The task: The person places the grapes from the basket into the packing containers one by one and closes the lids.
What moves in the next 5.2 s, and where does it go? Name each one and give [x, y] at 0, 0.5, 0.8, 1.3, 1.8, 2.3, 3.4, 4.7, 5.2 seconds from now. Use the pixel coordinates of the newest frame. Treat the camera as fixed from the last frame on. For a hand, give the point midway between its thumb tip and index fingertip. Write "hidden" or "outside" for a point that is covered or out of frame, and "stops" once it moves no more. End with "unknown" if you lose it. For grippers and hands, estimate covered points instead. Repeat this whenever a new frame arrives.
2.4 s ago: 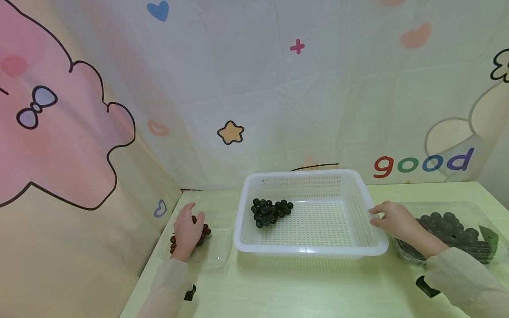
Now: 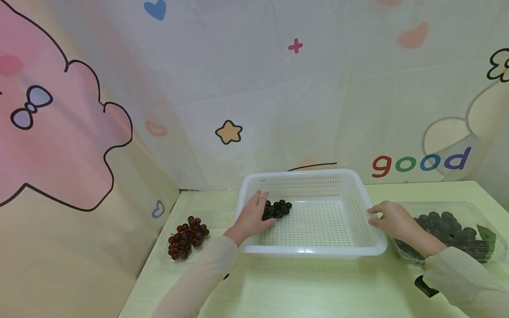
bunch of dark green-black grapes: [274, 210] [274, 210] [274, 210] [276, 211] [276, 211] [277, 211] [279, 213] [281, 217] [281, 218]

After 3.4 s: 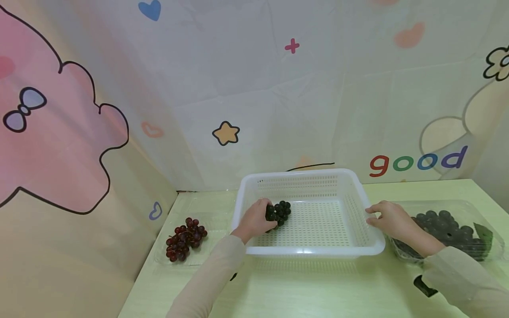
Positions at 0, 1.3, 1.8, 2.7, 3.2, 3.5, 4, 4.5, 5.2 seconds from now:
bunch of dark green-black grapes: [277, 214] [278, 218] [278, 219] [275, 218] [272, 215] [269, 212] [260, 205] [250, 200] [233, 196]
left hand: [276, 210] [279, 213] [279, 215] [276, 211] [274, 208] [271, 204] [263, 198] [252, 193] [235, 189]

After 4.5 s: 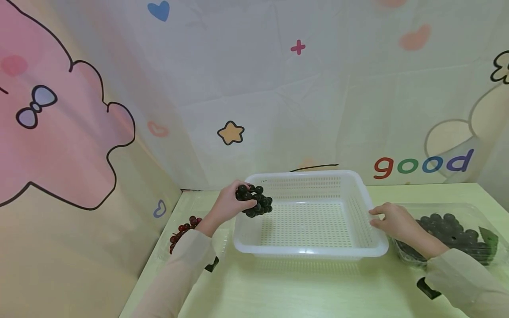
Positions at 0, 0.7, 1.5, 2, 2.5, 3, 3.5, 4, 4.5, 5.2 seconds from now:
bunch of dark green-black grapes: [254, 200] [238, 195] [217, 190] [204, 199] [199, 209] [199, 215] [205, 220] [209, 226] [214, 235] [214, 237]
left hand: [256, 193] [239, 188] [219, 183] [208, 190] [204, 198] [204, 205] [212, 209] [216, 216] [219, 225] [219, 229]

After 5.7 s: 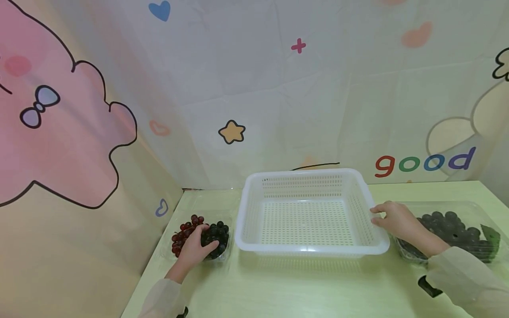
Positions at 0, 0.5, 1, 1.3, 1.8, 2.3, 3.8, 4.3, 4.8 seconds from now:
left hand: [219, 228] [216, 224] [193, 217] [184, 221] [179, 226] [176, 227] [171, 239] [170, 246] [170, 254]

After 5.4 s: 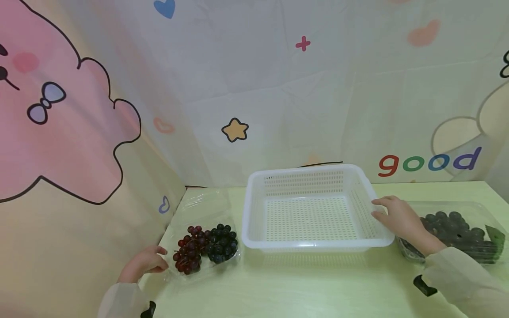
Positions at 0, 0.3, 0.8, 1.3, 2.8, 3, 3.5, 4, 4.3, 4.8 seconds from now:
left hand: [176, 254] [176, 251] [178, 232] [180, 220] [181, 217] [180, 218] [178, 221] [176, 221] stops
right hand: [366, 204] [354, 204] [326, 218] [305, 230] [259, 270] [256, 266] [249, 262] stops

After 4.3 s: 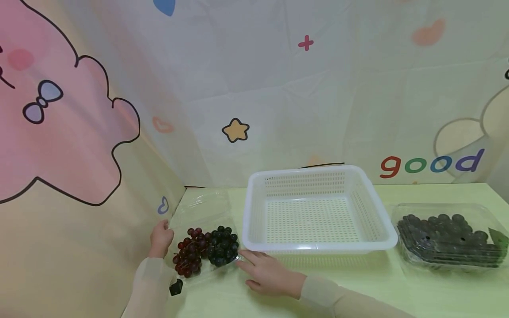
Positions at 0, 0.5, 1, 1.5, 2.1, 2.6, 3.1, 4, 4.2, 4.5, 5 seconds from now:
left hand: [176, 222] [173, 222] [172, 221] [174, 223] [170, 215] [166, 220] [170, 228] [169, 243] [166, 243] [167, 246] [172, 257]

